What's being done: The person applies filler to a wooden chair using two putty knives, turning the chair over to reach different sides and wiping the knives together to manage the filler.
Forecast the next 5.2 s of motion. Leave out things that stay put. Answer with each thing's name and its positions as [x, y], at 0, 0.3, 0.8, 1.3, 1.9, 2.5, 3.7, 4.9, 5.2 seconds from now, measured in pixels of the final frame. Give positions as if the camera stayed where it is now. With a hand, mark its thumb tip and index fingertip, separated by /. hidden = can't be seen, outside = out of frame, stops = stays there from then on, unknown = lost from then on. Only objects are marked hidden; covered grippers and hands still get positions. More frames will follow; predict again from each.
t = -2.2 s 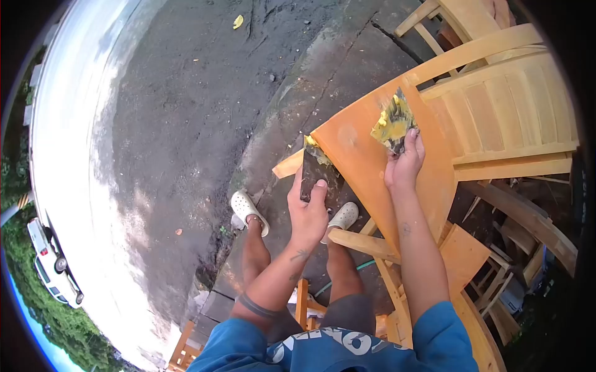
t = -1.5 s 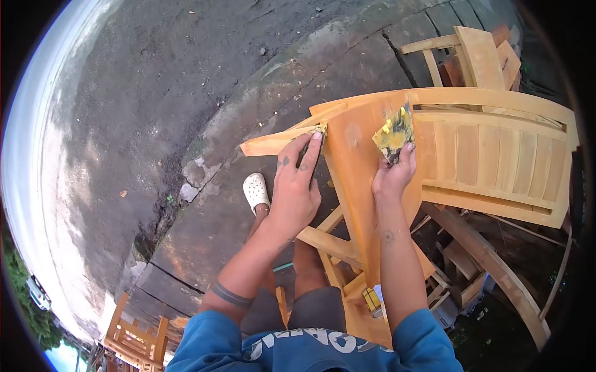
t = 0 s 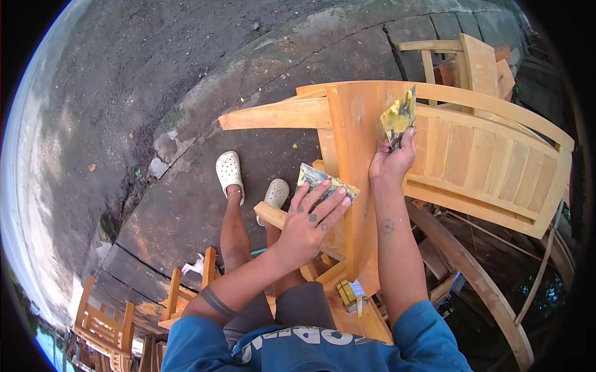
dark metal putty knife with filler on its edge: [324, 188] [305, 160] [296, 129] [312, 110] [307, 152] [313, 150] [315, 195] [301, 135] [322, 203]
metal putty knife covered in yellow filler: [399, 118] [400, 117] [400, 117] [399, 117] [401, 116] [403, 141] [400, 137] [395, 134] [395, 134]
left hand: [319, 226]/[346, 204] [302, 190]/[305, 139] [276, 164]/[301, 114] [286, 154]/[321, 117] [319, 181]/[334, 149] [302, 180]/[337, 154] [305, 217]/[319, 175] [282, 152]/[319, 120] [304, 221]/[342, 211]
right hand: [414, 129]/[403, 123] [414, 129]/[403, 122] [413, 128]/[403, 122] [412, 129]/[403, 120] [414, 129]/[402, 124] [414, 150]/[404, 144] [413, 146]/[403, 137] stops

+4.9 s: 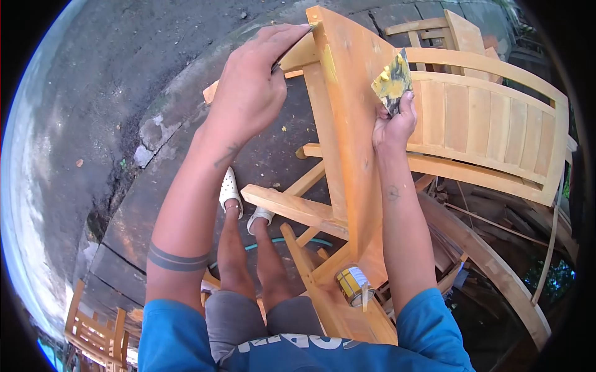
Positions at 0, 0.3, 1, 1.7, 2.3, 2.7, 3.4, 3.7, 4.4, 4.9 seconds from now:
dark metal putty knife with filler on its edge: [289, 50] [317, 143] [316, 105] [263, 157] [279, 250] [280, 286] [235, 217] [257, 219] [290, 215] [266, 180]
metal putty knife covered in yellow filler: [392, 83] [392, 82] [393, 84] [355, 168] [331, 227] [342, 251] [313, 236] [322, 229] [336, 216] [370, 199]
left hand: [267, 73]/[307, 32] [296, 169]/[343, 150] [297, 137]/[340, 108] [249, 193]/[245, 132] [273, 284]/[299, 293] [264, 313]/[294, 326] [203, 248]/[262, 226] [239, 248]/[288, 232] [275, 242]/[282, 193] [252, 212]/[256, 158]
right hand: [410, 91]/[400, 83] [410, 91]/[401, 83] [411, 93]/[403, 87] [390, 164]/[375, 139] [351, 203]/[327, 189] [353, 224]/[325, 212] [329, 214]/[320, 210] [341, 206]/[335, 204] [361, 195]/[339, 180] [392, 186]/[375, 171]

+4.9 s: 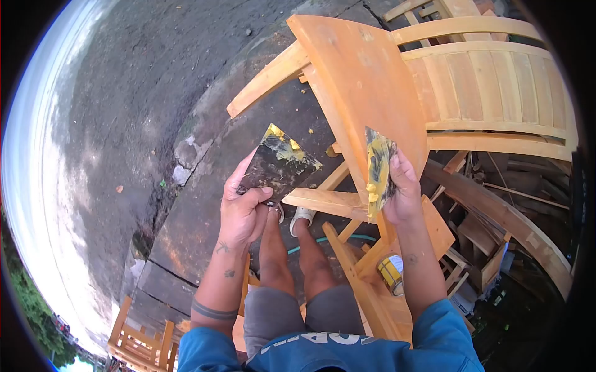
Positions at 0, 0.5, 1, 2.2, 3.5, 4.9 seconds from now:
dark metal putty knife with filler on its edge: [278, 166] [327, 127] [338, 152] [354, 177] [319, 133] [304, 134]
metal putty knife covered in yellow filler: [379, 171] [406, 159] [406, 157] [415, 160] [416, 187] [418, 187]
left hand: [270, 194]/[268, 149] [330, 143]/[323, 105] [331, 161]/[339, 126] [351, 202]/[376, 178] [331, 158]/[350, 129] [298, 147]/[321, 112]
right hand: [396, 155]/[379, 144] [420, 158]/[411, 144] [419, 159]/[413, 143] [428, 165]/[419, 150] [427, 192]/[422, 176] [430, 193]/[425, 182]

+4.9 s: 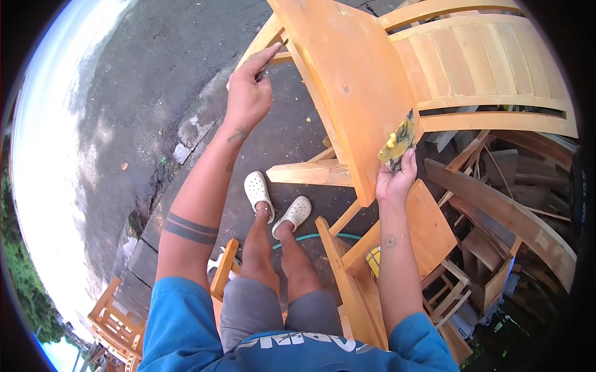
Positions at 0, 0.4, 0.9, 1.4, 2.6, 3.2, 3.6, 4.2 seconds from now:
dark metal putty knife with filler on its edge: [264, 67] [314, 110] [339, 189] [360, 211] [358, 211] [324, 156] [362, 221] [305, 188]
metal putty knife covered in yellow filler: [399, 142] [397, 141] [400, 143] [441, 172] [427, 173] [432, 180] [429, 179] [430, 184]
left hand: [259, 79]/[279, 48] [304, 141]/[329, 110] [336, 219]/[358, 197] [356, 237]/[379, 227] [363, 231]/[381, 221] [314, 173]/[337, 146] [362, 244]/[378, 231] [288, 183]/[295, 164]
right hand: [413, 148]/[406, 137] [413, 147]/[404, 133] [412, 148]/[405, 134] [445, 177]/[439, 172] [433, 177]/[426, 174] [438, 183]/[431, 180] [435, 183]/[427, 179] [435, 188]/[428, 187]

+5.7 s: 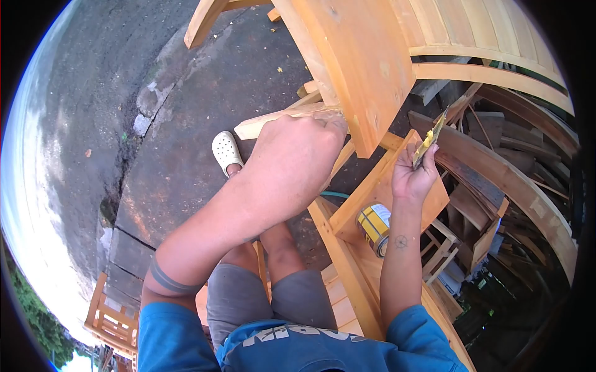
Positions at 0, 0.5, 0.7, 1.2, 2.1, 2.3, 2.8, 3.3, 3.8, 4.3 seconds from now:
dark metal putty knife with filler on its edge: [326, 114] [271, 191] [212, 195] [135, 199] [145, 134] [249, 140] [307, 137] [200, 99] [128, 75] [119, 60]
metal putty knife covered in yellow filler: [429, 139] [440, 140] [441, 139] [213, 180] [170, 135] [284, 160] [355, 203] [313, 149] [227, 105] [170, 61]
left hand: [311, 153]/[332, 124] [264, 185]/[272, 173] [208, 195]/[207, 177] [124, 199]/[134, 182] [136, 137]/[147, 126] [243, 135]/[260, 124] [302, 126]/[319, 122] [190, 98]/[200, 91] [116, 81]/[128, 71] [109, 63]/[120, 57]
right hand: [437, 147]/[429, 133] [444, 143]/[435, 136] [432, 145]/[428, 136] [218, 158]/[227, 140] [178, 115]/[192, 103] [286, 146]/[286, 130] [344, 190]/[350, 172] [313, 137]/[312, 126] [241, 82]/[252, 73] [185, 41]/[203, 42]

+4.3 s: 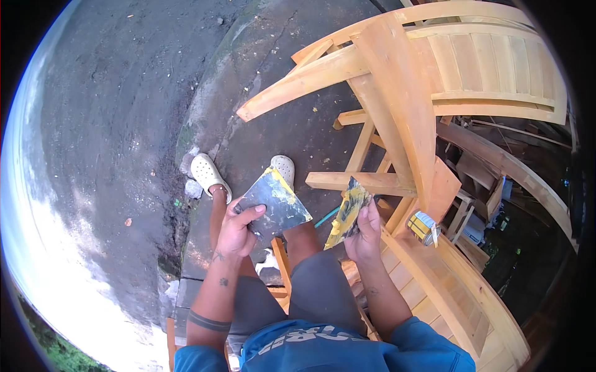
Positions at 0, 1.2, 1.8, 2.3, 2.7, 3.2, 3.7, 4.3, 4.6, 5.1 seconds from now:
dark metal putty knife with filler on its edge: [273, 205] [361, 217] [344, 238] [317, 222] [341, 203] [324, 208] [304, 214] [311, 239] [348, 229] [325, 156]
metal putty knife covered in yellow filler: [348, 213] [366, 235] [356, 225] [348, 224] [345, 221] [341, 217] [346, 215] [446, 222] [465, 178] [452, 168]
left hand: [262, 210]/[265, 198] [360, 221]/[359, 212] [337, 246]/[352, 228] [302, 243]/[329, 225] [316, 216]/[347, 206] [306, 218]/[328, 214] [291, 226]/[316, 207] [308, 239]/[308, 216] [344, 238]/[347, 215] [317, 166]/[323, 143]
right hand: [368, 208]/[359, 190] [377, 241]/[373, 231] [367, 232]/[363, 223] [361, 230]/[356, 224] [357, 226]/[354, 225] [353, 221]/[350, 218] [358, 221]/[354, 219] [449, 235]/[451, 225] [464, 192]/[464, 182] [449, 184]/[452, 173]

